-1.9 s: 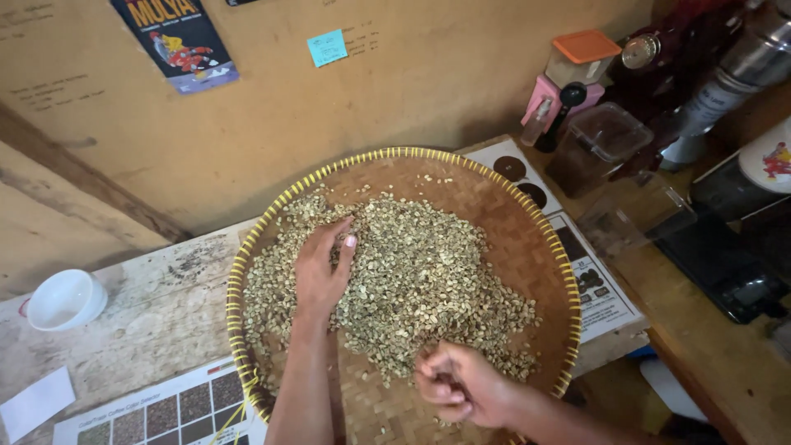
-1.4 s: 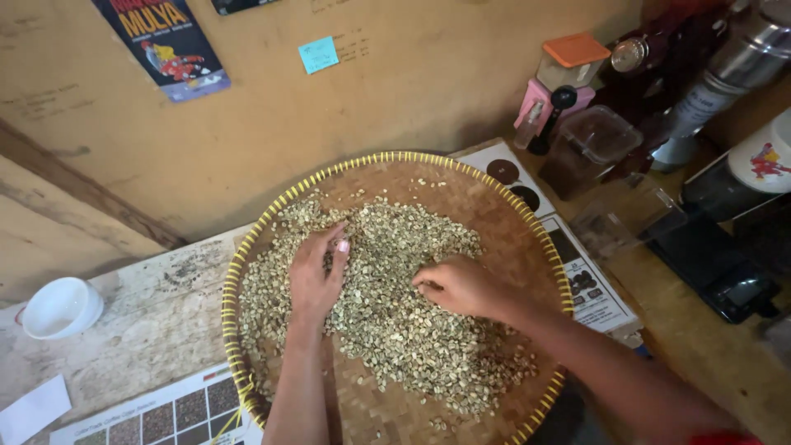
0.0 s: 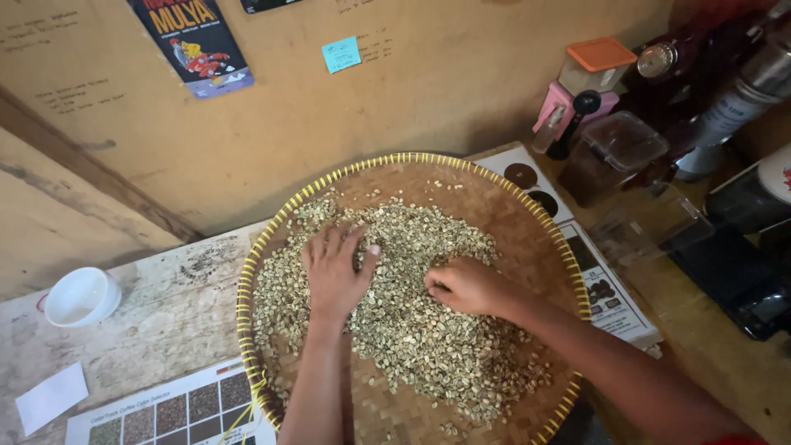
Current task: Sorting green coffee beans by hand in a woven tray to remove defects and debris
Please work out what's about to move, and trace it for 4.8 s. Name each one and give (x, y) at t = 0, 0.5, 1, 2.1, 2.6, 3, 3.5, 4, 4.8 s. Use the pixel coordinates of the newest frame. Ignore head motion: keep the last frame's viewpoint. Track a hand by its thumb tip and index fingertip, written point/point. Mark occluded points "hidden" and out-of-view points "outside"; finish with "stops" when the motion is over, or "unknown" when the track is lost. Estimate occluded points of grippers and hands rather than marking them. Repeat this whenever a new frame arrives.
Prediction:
left hand: (379, 247)/(367, 228) (406, 261)/(401, 240) (369, 247)/(349, 227) (390, 250)/(388, 229) (390, 251)/(388, 228) (386, 251)/(386, 231) (384, 255)/(383, 231) (365, 247)/(366, 229) (315, 237)/(321, 219)
right hand: (436, 292)/(432, 292) (460, 276)/(454, 284) (438, 345)/(423, 325) (433, 332)/(422, 333) (430, 332)/(427, 339) (495, 308)/(491, 322) (658, 195)/(641, 204) (546, 278)/(546, 249) (371, 231)/(361, 211)

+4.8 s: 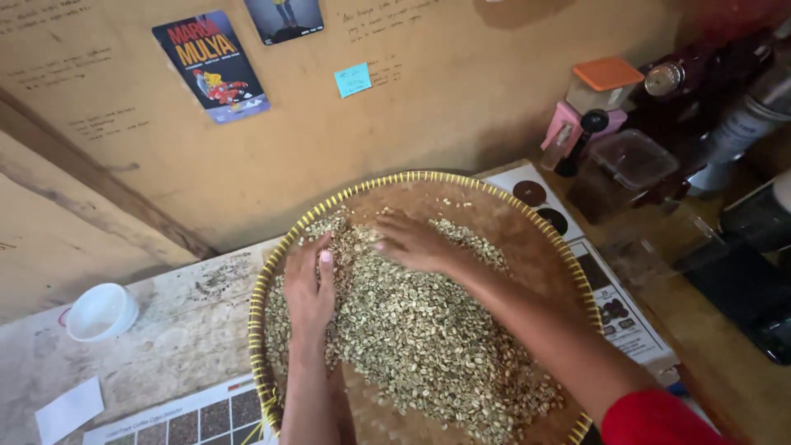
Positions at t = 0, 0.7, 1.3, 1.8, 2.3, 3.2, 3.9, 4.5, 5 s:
pile of green coffee beans: (410, 311) (414, 311) (414, 304) (419, 308) (423, 298) (420, 308) stops
left hand: (324, 253)/(329, 235) (395, 275)/(401, 259) (299, 260)/(316, 245) (270, 263)/(285, 244) (255, 271)/(272, 248) (427, 288)/(432, 271) (390, 272)/(394, 259) (361, 257)/(362, 247) (361, 259)/(359, 245)
right hand: (378, 247)/(369, 227) (447, 432)/(397, 390) (344, 440)/(322, 411) (355, 308)/(353, 272) (282, 358)/(279, 313) (435, 354)/(424, 334) (439, 342)/(424, 328) (433, 352)/(421, 321) (436, 344)/(423, 325)

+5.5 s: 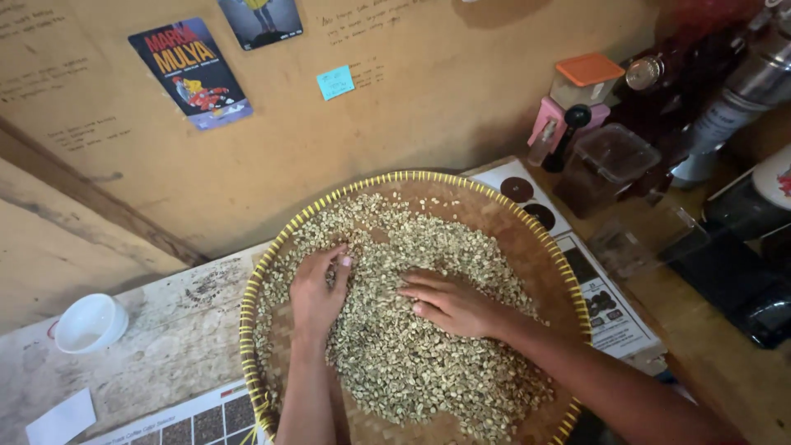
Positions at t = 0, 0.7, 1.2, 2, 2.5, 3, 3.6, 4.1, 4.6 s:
right hand: (413, 305)/(402, 292) (420, 360)/(411, 352) (417, 361)/(415, 354) (439, 367)/(444, 375) (451, 362)/(450, 368) (443, 370)/(439, 366) (450, 366)/(436, 354) (488, 404)/(484, 408) (477, 403)/(485, 405)

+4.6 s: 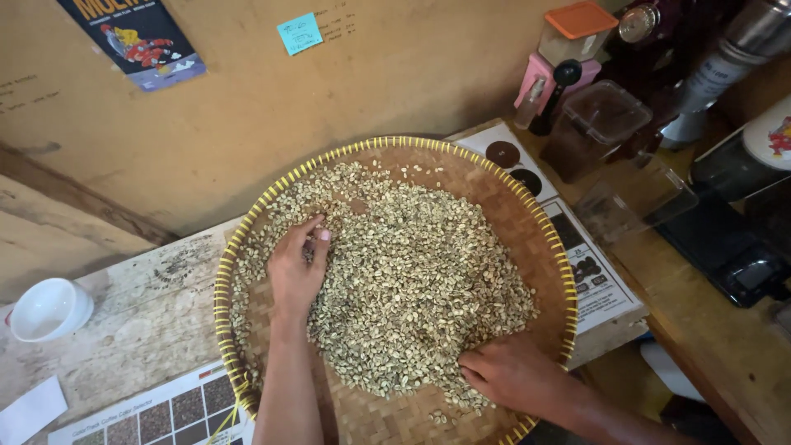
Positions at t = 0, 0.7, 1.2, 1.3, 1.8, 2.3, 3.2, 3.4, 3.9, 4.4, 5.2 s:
left hand: (325, 231)/(321, 217) (323, 233)/(321, 217) (323, 234)/(317, 217) (320, 234)/(315, 218) (320, 233)/(317, 218) (331, 234)/(315, 211) (340, 232)/(338, 215) (337, 229)/(335, 212) (332, 230)/(331, 214) (329, 229)/(329, 210) (343, 236)/(338, 213)
right hand: (465, 371)/(472, 372) (526, 291)/(528, 298) (652, 170)/(627, 181) (649, 178)/(628, 180) (432, 348)/(398, 313) (357, 270)/(356, 240) (418, 327)/(412, 328) (417, 311)/(400, 315) (392, 344)/(374, 334) (397, 334)/(392, 330) (438, 315)/(440, 267)

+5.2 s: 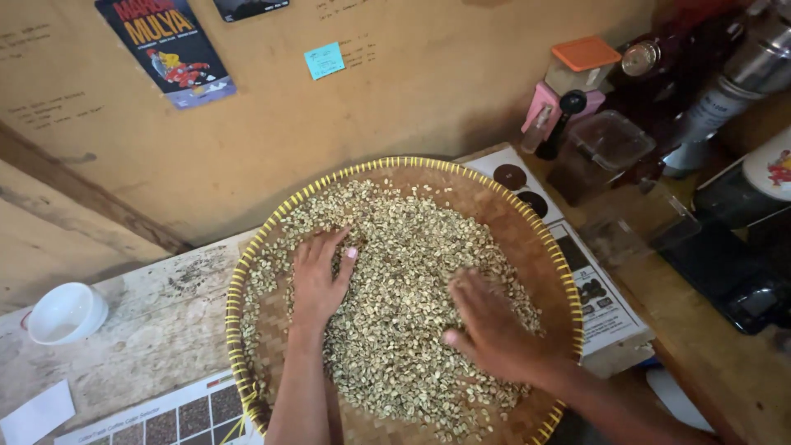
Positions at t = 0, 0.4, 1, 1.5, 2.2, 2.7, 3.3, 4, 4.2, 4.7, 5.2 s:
left hand: (353, 252)/(349, 230) (350, 251)/(347, 230) (348, 249)/(344, 229) (347, 248)/(343, 229) (327, 242)/(325, 225) (323, 244)/(322, 226) (319, 241)/(317, 222) stops
right hand: (445, 333)/(447, 286) (434, 308)/(427, 305) (401, 281)/(399, 280) (410, 266)/(403, 269) (400, 266)/(400, 277) (369, 248)/(368, 247) (373, 233)/(369, 241) (366, 265)/(357, 282) (344, 287)/(351, 294) (395, 315)/(389, 314) (406, 310)/(402, 309)

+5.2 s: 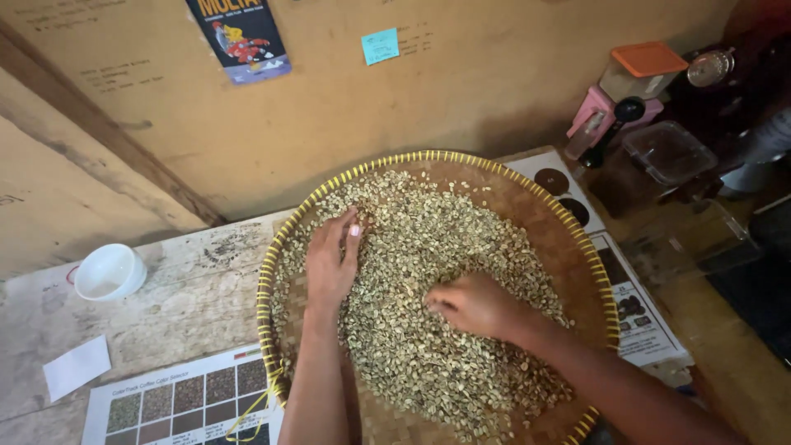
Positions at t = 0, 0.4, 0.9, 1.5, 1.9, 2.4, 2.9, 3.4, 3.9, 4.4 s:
left hand: (351, 226)/(354, 209) (355, 228)/(355, 211) (355, 227)/(357, 211) (357, 228)/(358, 211) (357, 229)/(358, 211) (356, 229)/(358, 211) (356, 228)/(357, 212) (440, 260)/(445, 240) (388, 249)/(394, 237) (374, 238)/(366, 221)
right hand: (436, 305)/(432, 304) (451, 326)/(439, 328) (442, 317)/(430, 315) (416, 320)/(413, 319) (417, 316)/(416, 321) (434, 295)/(431, 305) (455, 286)/(444, 276) (441, 296)/(429, 281) (445, 330)/(439, 329) (468, 315)/(456, 299)

